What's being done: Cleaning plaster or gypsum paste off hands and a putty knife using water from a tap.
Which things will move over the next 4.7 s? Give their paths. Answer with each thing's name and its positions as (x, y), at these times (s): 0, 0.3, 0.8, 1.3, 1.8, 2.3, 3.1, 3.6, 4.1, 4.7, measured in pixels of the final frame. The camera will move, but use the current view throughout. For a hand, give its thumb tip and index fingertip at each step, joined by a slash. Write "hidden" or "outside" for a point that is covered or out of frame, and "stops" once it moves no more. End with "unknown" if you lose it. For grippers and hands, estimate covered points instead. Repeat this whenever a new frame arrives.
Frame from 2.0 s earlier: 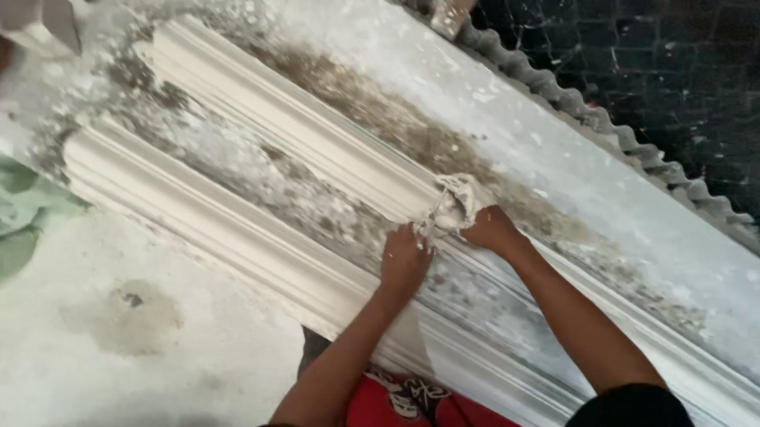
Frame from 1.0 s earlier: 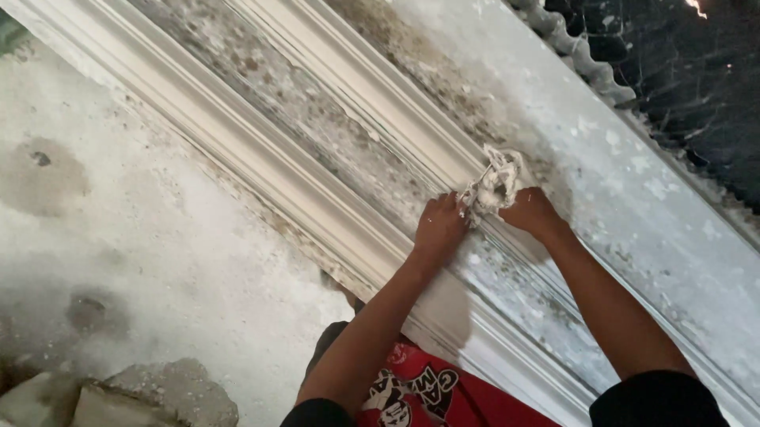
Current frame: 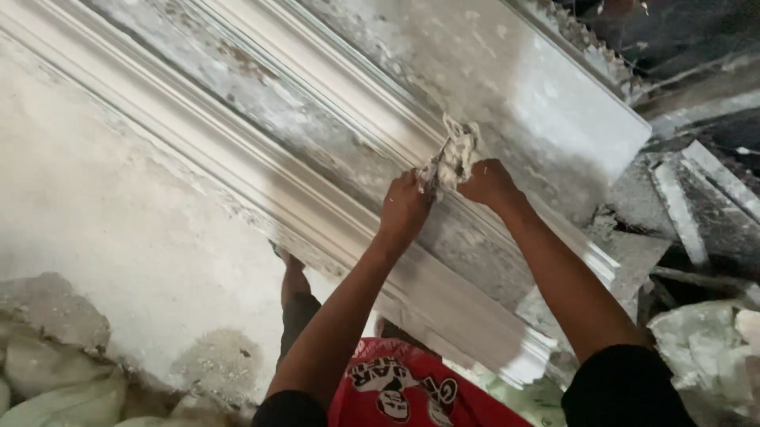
plaster-covered blue putty knife: (438, 163) (497, 225) (582, 289) (587, 327) (559, 351) outside (563, 414) (650, 421) (664, 418) outside
left hand: (432, 192)/(430, 175) (502, 259)/(494, 251) (573, 308)/(573, 305) (575, 350)/(576, 344) (591, 394)/(579, 383) outside outside/(551, 420) outside outside outside
right hand: (450, 190)/(473, 174) (508, 248)/(531, 237) (595, 291)/(617, 251) (593, 333)/(601, 313) (534, 355)/(541, 349) (589, 412)/(578, 405) outside (700, 384)/(697, 360) (730, 393)/(719, 355) (611, 404)/(572, 421)

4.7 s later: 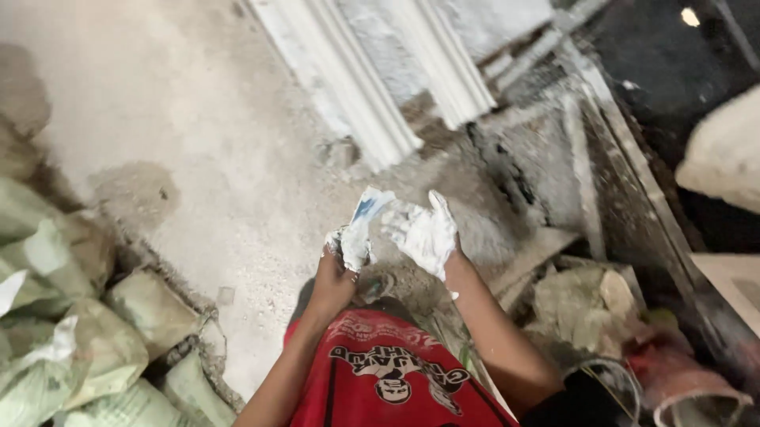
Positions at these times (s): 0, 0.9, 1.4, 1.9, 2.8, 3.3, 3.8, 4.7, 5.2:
plaster-covered blue putty knife: (362, 221) (186, 304) (234, 284) (260, 270) (317, 243) (346, 251) (327, 244) (326, 234) (273, 203)
left hand: (355, 270)/(356, 241) (216, 340)/(203, 322) (253, 314)/(252, 304) (280, 295)/(278, 280) (320, 282)/(314, 265) (345, 286)/(343, 267) (337, 289)/(339, 275) (338, 278)/(336, 261) (279, 253)/(287, 239)
right hand: (439, 193)/(402, 203) (238, 246)/(227, 274) (243, 236)/(233, 259) (248, 198)/(237, 213) (326, 181)/(307, 183) (329, 170)/(303, 158) (329, 182)/(309, 171) (295, 230)/(293, 161) (317, 262)/(292, 227)

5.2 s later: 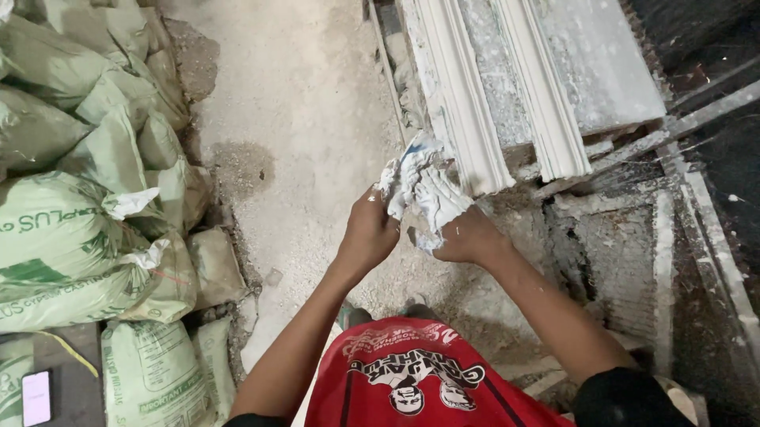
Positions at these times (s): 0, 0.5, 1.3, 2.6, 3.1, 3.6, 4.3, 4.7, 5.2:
plaster-covered blue putty knife: (406, 168) (417, 201) (404, 196) (567, 281) (539, 247) (550, 241) (596, 280) (590, 286) (609, 260)
left hand: (395, 209)/(403, 201) (411, 242)/(412, 244) (396, 222)/(398, 227) (536, 293)/(535, 286) (504, 265)/(504, 258) (507, 261)/(515, 256) (551, 296)/(559, 285) (547, 295)/(550, 286) (537, 275)/(557, 261)
right hand: (417, 230)/(408, 195) (424, 250)/(439, 237) (420, 265)/(427, 249) (520, 297)/(525, 296) (604, 316)/(615, 320) (628, 299)/(597, 275) (583, 312)/(559, 281) (548, 325)/(544, 309) (580, 291)/(603, 288)

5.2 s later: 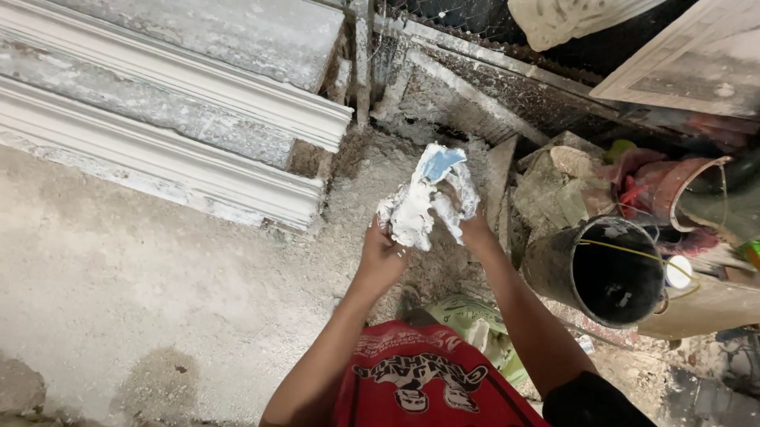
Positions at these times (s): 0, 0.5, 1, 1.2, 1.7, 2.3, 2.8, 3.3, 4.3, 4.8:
plaster-covered blue putty knife: (426, 184) (425, 186) (447, 209) (408, 179) (424, 197) (408, 164) (415, 167) (433, 197) (427, 187) (437, 216)
left hand: (405, 249)/(403, 224) (396, 243)/(406, 218) (415, 254)/(426, 236) (398, 229)/(400, 213) (409, 240)/(408, 235) (399, 198)/(393, 195) (405, 200)/(399, 193) (421, 227)/(418, 227) (389, 224)/(396, 217) (396, 251)/(409, 234)
right hand: (443, 203)/(452, 180) (445, 211)/(472, 189) (442, 210)/(465, 192) (439, 217)/(460, 204) (420, 229)/(438, 224) (442, 198)/(433, 191) (447, 223)/(444, 213) (452, 210)/(448, 201) (452, 272)/(455, 239) (456, 285)/(453, 262)

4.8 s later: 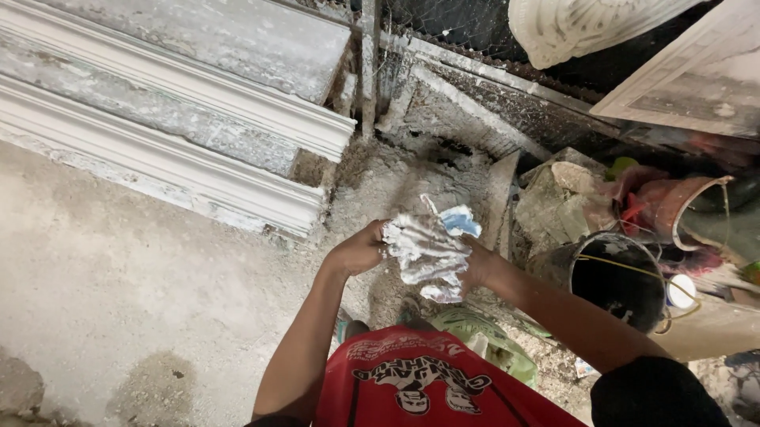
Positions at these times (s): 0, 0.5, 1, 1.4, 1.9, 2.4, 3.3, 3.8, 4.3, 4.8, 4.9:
plaster-covered blue putty knife: (437, 225) (421, 197) (403, 220) (406, 224) (401, 219) (404, 210) (405, 256) (493, 360) outside outside outside
left hand: (396, 258)/(410, 241) (397, 237)/(401, 216) (389, 246)/(386, 226) (396, 250)/(394, 236) (396, 251)/(388, 234) (393, 250)/(384, 240) (396, 271)/(388, 272) (469, 373)/(474, 362) outside outside outside
right hand: (455, 296)/(453, 273) (463, 278)/(488, 262) (433, 238)/(451, 217) (410, 214)/(423, 193) (401, 218)/(412, 202) (439, 211)/(458, 208) (485, 281)/(485, 274) outside/(540, 411) outside outside outside

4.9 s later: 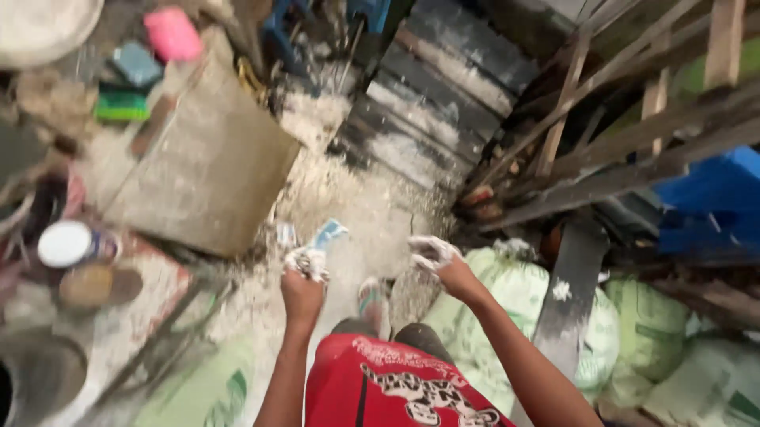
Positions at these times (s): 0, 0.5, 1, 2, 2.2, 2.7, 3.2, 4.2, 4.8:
plaster-covered blue putty knife: (322, 240) (379, 98) (363, 31) (369, 75) (386, 100) (376, 134) (344, 145) (308, 139) (305, 124)
left hand: (315, 262)/(312, 261) (383, 115)/(376, 120) (373, 36)/(364, 44) (390, 67)/(395, 75) (411, 87)/(404, 97) (403, 125)/(399, 128) (353, 141)/(357, 147) (312, 133)/(312, 139) (315, 120)/(310, 127)
right hand: (405, 263)/(409, 246) (490, 103)/(488, 98) outside (356, 14)/(345, 24) (360, 43)/(349, 52) (345, 62)/(341, 72) (338, 98)/(333, 100) (315, 117)/(307, 118) (320, 75)/(318, 79)

